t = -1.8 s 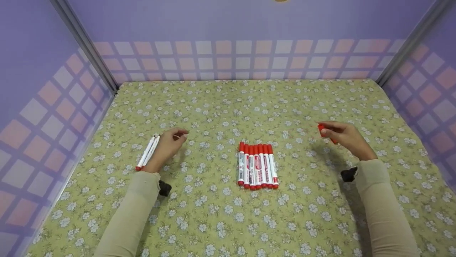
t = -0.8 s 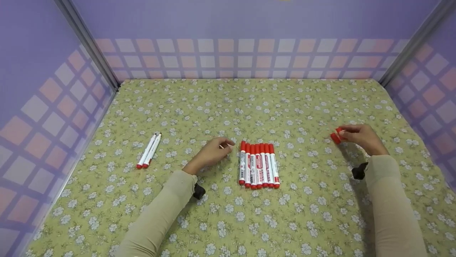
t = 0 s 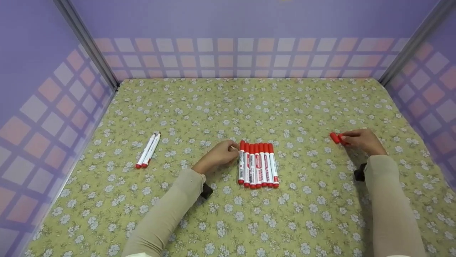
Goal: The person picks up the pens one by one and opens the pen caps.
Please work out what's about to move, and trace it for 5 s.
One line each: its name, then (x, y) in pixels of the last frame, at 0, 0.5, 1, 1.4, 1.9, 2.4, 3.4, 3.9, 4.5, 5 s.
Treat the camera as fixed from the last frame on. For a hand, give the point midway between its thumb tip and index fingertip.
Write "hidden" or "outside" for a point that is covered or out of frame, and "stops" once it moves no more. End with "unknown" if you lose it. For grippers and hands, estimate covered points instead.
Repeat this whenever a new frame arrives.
white marker with red end: (242, 165) (242, 164) (241, 165) (241, 164) (234, 162) (232, 157) (234, 136) (238, 137) (248, 140) (254, 142)
red marker cap: (242, 145) (242, 145) (242, 145) (242, 144) (241, 143) (240, 138) (246, 131) (253, 135) (262, 139) (264, 142)
left hand: (238, 147) (240, 149) (241, 150) (239, 150) (236, 151) (235, 146) (239, 131) (245, 134) (252, 139) (257, 139)
right hand: (338, 133) (338, 133) (340, 132) (341, 130) (346, 127) (344, 126) (316, 122) (294, 131) (267, 137) (258, 142)

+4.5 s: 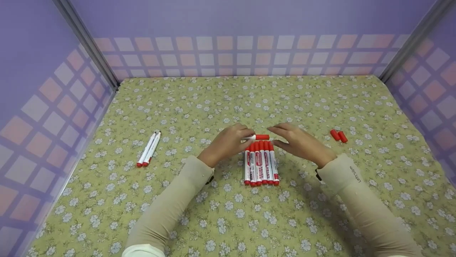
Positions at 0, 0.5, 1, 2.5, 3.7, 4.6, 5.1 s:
white marker with red end: (248, 138) (254, 139) (255, 141) (254, 143) (234, 139) (206, 128) (184, 124)
left hand: (252, 136) (257, 137) (257, 138) (257, 140) (236, 138) (210, 125) (185, 120)
right hand: (267, 134) (258, 140) (258, 142) (257, 141) (259, 143) stops

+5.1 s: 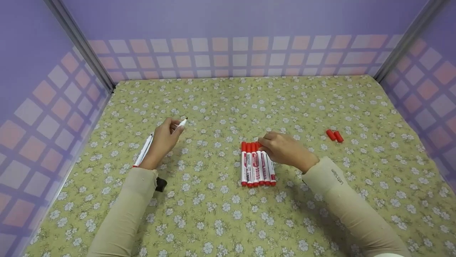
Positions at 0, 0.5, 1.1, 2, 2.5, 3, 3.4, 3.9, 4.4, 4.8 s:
white marker with red end: (180, 126) (162, 126) (145, 134) (140, 150) stops
red marker cap: hidden hidden hidden hidden hidden hidden (265, 140) (273, 137) (288, 127) (299, 123)
left hand: (181, 122) (162, 123) (146, 130) (141, 138) (142, 139) (142, 137) (143, 134) (160, 132) (183, 134) (200, 136)
right hand: (257, 144) (256, 144) (256, 145) (257, 146) (257, 146) (259, 146) (260, 145) (269, 138) (283, 125) (295, 122)

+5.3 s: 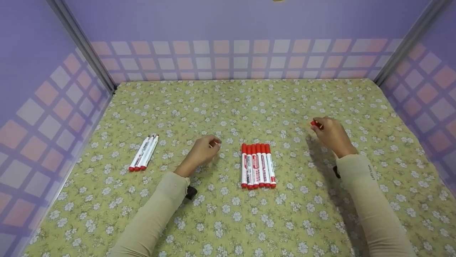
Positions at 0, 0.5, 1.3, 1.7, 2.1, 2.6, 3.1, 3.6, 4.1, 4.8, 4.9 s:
red marker cap: (314, 124) (328, 124) (340, 131) (343, 134) (344, 136) (344, 138) stops
white marker with red end: (244, 168) (244, 168) (244, 168) (244, 168) (244, 168) (244, 168) (242, 167) (240, 166) (240, 164) (242, 147) (242, 146)
red marker cap: (244, 148) (244, 148) (244, 148) (244, 148) (244, 148) (244, 148) (243, 147) (243, 147) (245, 145) (252, 140) (253, 140)
left hand: (219, 141) (231, 146) (239, 151) (240, 152) (241, 156) (239, 155) (240, 155) (240, 155) (239, 153) (242, 145) (242, 143)
right hand: (309, 121) (323, 121) (336, 129) (338, 135) (340, 136) (341, 135) (341, 135) (342, 134) (343, 132) (321, 121) (317, 120)

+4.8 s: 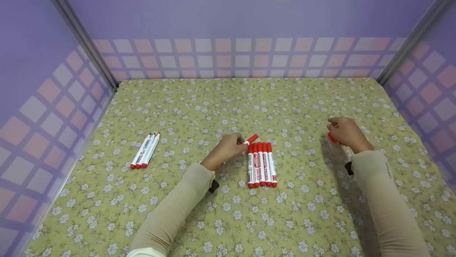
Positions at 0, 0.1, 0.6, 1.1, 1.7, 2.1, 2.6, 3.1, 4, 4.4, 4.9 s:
white marker with red end: (243, 146) (243, 144) (246, 144) (250, 144) (252, 145) (252, 147) (252, 147) (252, 148) (250, 147) (247, 145) (236, 141)
red marker cap: (253, 138) (254, 139) (258, 140) (262, 143) (260, 145) (259, 147) hidden hidden hidden hidden hidden
left hand: (244, 143) (244, 142) (250, 141) (253, 141) (255, 141) (254, 144) (254, 144) (254, 145) (252, 146) (247, 145) (236, 142)
right hand: (323, 120) (319, 119) (293, 122) (268, 135) (255, 144) stops

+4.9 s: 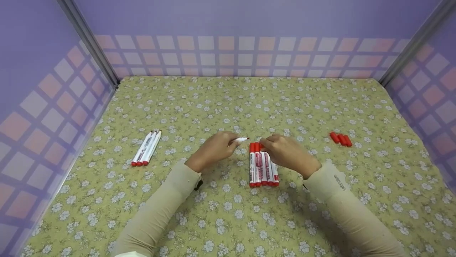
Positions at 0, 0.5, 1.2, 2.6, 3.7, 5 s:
white marker with red end: (238, 140) (214, 130) (177, 121) (142, 133) (140, 144) (133, 156)
left hand: (239, 141) (215, 130) (181, 122) (142, 129) (141, 134) (162, 127)
right hand: (260, 145) (259, 146) (261, 147) (264, 153) (267, 154) (281, 144)

